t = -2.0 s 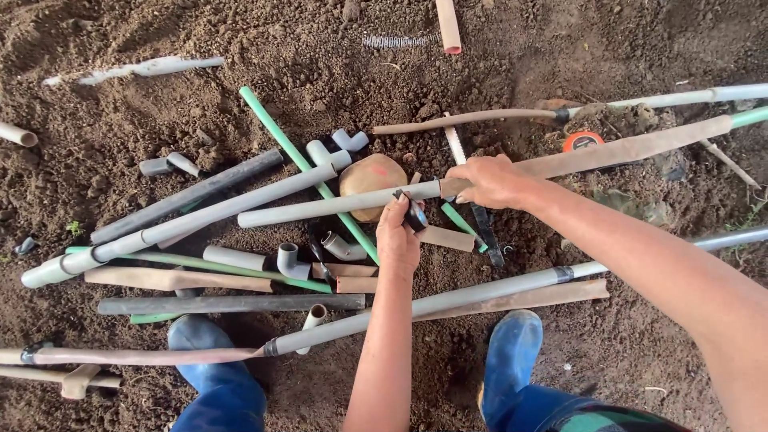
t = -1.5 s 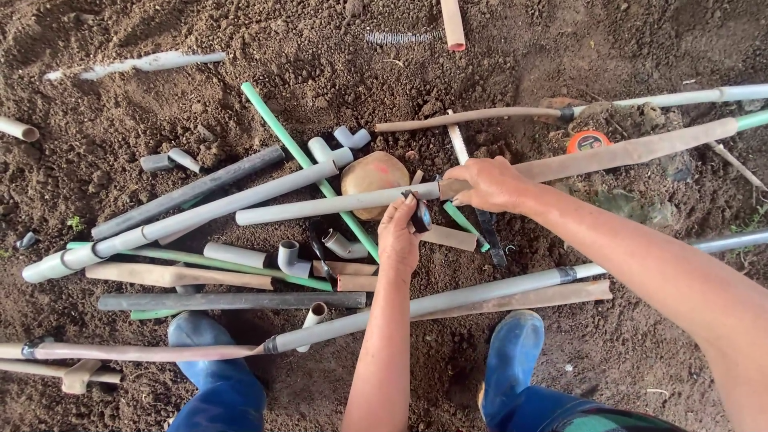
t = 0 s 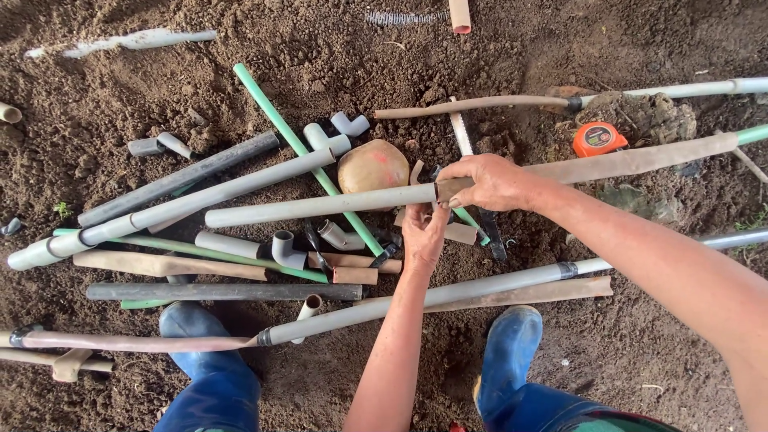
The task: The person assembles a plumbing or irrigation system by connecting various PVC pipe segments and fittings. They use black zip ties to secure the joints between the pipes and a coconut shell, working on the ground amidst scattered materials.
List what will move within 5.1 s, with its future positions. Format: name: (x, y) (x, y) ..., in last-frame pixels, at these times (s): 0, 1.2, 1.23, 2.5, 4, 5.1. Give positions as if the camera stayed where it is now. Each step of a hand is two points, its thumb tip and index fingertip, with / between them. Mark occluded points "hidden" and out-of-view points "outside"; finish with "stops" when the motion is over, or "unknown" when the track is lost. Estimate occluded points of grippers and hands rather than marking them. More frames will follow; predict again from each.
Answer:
roll of black tape: (426, 217) (439, 210) (439, 211) (428, 150) (430, 207) (415, 210)
left hand: (442, 204)/(436, 198) (449, 225)/(446, 228) (449, 225)/(448, 227) (441, 149)/(429, 150) (427, 209)/(422, 218) (422, 184)/(412, 180)

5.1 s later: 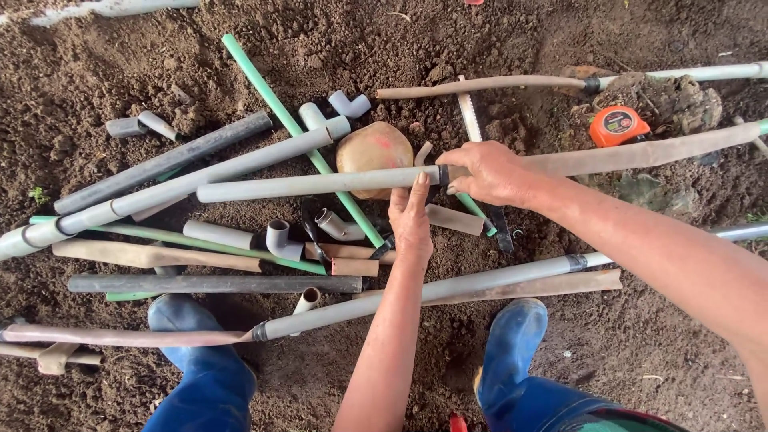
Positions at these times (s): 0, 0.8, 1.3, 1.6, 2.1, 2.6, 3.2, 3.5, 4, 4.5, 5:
gray PVC pipe with attached flat tan hose: (432, 175) (434, 176) (436, 171) (436, 171) (439, 174) (451, 177) (443, 174) (446, 180) (443, 184) (434, 177) (432, 179)
roll of black tape: (420, 198) (424, 200) (437, 200) (438, 202) (446, 169) (440, 163) (438, 143) (438, 153) (442, 153) (441, 145) (437, 151)
left hand: (429, 170)/(418, 166) (436, 174)/(425, 170) (447, 218)/(436, 213) (443, 219)/(439, 215) (439, 180)/(441, 175) (450, 157)/(443, 150) (449, 126)/(441, 127) (444, 135)/(436, 137) (443, 130)/(437, 148) (422, 197)/(422, 201) (444, 182)/(442, 167)
right hand: (451, 189)/(436, 161) (445, 184)/(437, 157) (441, 179)/(435, 155) (440, 179)/(431, 151) (451, 180)/(436, 177) (450, 191)/(447, 184) (446, 191)/(447, 161) (448, 193)/(445, 164) (448, 187)/(441, 173) stops

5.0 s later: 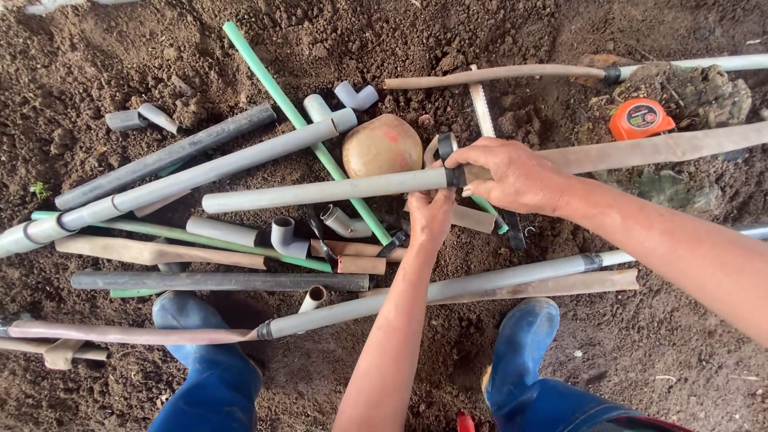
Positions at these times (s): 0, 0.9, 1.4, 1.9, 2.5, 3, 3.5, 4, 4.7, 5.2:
gray PVC pipe with attached flat tan hose: (442, 178) (449, 152) (484, 163) (461, 165) (451, 169) (452, 175) (456, 165) (455, 170) (452, 175) (453, 180)
roll of black tape: (446, 148) (470, 189) (496, 135) (472, 124) (460, 147) (456, 189) (469, 194) (462, 192) (455, 193) (454, 199)
left hand: (453, 180)/(451, 164) (481, 205)/(475, 208) (507, 148)/(501, 150) (477, 111)/(470, 120) (467, 201)/(450, 195) (463, 183)/(465, 190) (474, 201)/(470, 214) (469, 194)/(455, 181) (464, 190)/(468, 194) (472, 201)/(478, 207)
right hand: (470, 186)/(450, 166) (471, 167)/(461, 135) (469, 169)/(472, 166) (472, 171)/(469, 153) (470, 181)/(455, 158) (470, 183)/(460, 162) (480, 175)/(467, 151) (478, 183)/(456, 161) (475, 184)/(459, 163) (472, 182)/(460, 166)

